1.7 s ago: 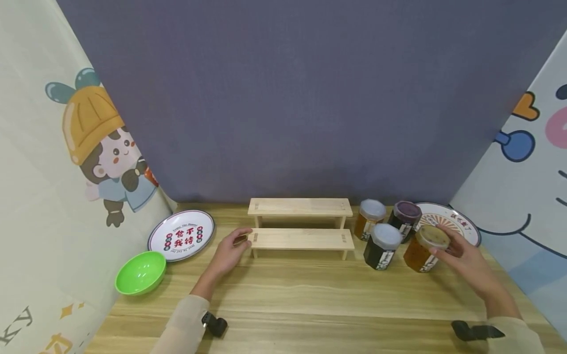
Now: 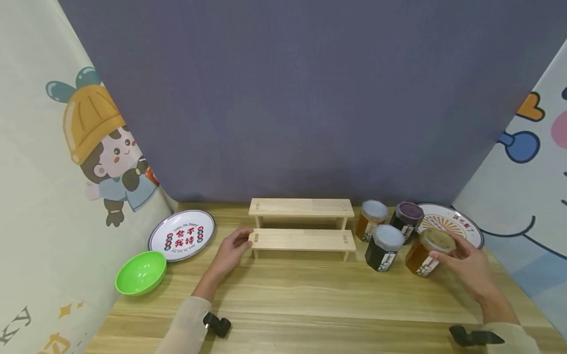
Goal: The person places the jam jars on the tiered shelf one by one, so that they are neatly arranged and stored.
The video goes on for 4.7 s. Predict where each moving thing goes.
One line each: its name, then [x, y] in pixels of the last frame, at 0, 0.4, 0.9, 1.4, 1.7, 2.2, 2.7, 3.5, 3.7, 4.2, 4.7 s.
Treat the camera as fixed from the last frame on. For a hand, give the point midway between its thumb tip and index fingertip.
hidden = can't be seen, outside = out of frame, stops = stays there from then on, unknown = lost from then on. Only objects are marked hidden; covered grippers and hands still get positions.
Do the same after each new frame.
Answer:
amber jam jar with yellowish lid: [430, 253] [437, 248] [444, 236] [426, 220] [404, 213] [366, 205] [346, 200] [315, 195] [306, 194] [290, 193] [282, 192]
right hand: [444, 241] [449, 234] [456, 222] [436, 208] [415, 200] [370, 190] [350, 186] [316, 182] [306, 181] [289, 180] [281, 179]

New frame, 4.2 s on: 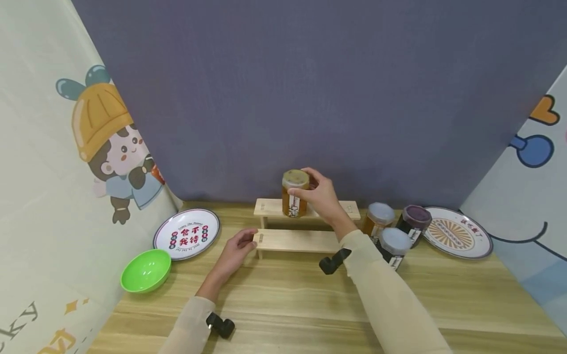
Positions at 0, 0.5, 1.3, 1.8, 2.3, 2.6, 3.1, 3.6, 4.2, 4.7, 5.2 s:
right hand: [295, 181] [287, 180] [286, 178] [297, 179] [341, 195] [365, 205] [391, 218] [405, 233] [398, 240] stops

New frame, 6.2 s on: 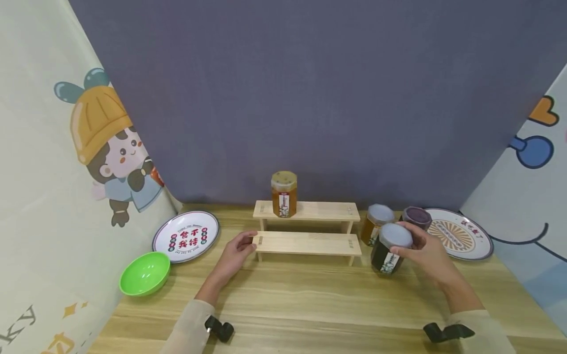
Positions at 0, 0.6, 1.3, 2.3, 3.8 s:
dark jam jar with white lid: [390, 249] [383, 239] [366, 218] [342, 203] [330, 196]
right hand: [399, 236] [391, 226] [372, 203] [346, 188] [334, 181]

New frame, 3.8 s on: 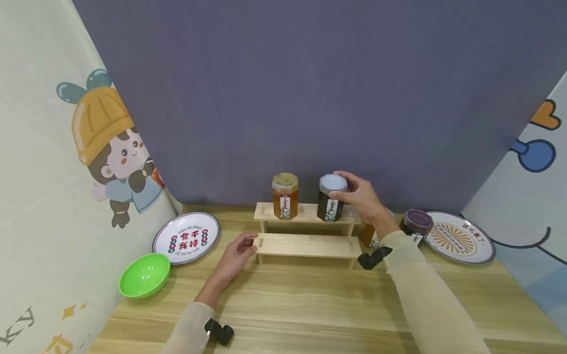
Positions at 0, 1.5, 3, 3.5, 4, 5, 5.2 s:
dark jam jar with purple lid: [415, 226] [415, 226] [413, 234] [413, 236] [414, 236] [425, 234] [422, 234]
right hand: [335, 183] [407, 200] [423, 221] [422, 225] [421, 227] [434, 223] [433, 223]

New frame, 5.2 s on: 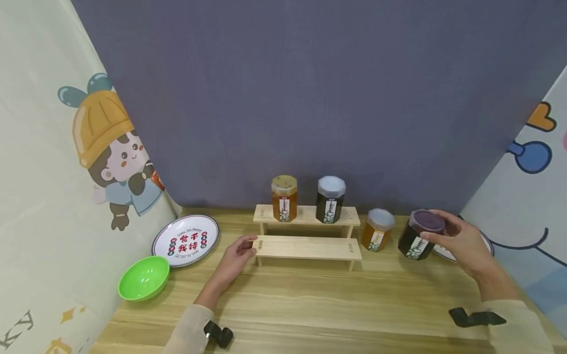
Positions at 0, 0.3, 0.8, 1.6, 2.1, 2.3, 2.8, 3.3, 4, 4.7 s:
dark jam jar with purple lid: [420, 234] [413, 233] [396, 231] [359, 230] [332, 235] [321, 236] [304, 237] [294, 236] [291, 238] [287, 236]
right hand: [431, 224] [424, 222] [404, 220] [365, 218] [334, 224] [323, 225] [304, 225] [295, 224] stops

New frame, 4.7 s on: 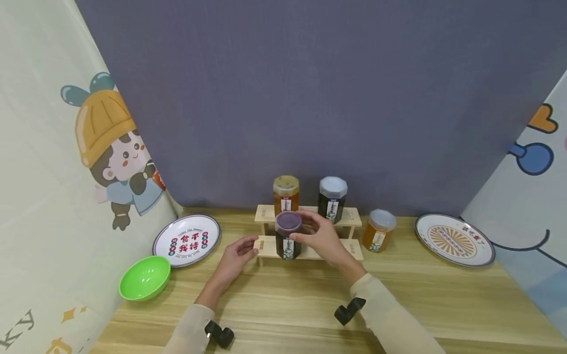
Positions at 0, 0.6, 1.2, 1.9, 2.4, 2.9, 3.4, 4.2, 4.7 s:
right hand: [295, 225] [292, 223] [297, 223] [365, 217] [398, 210] [396, 215] [388, 221] [388, 221] [394, 223]

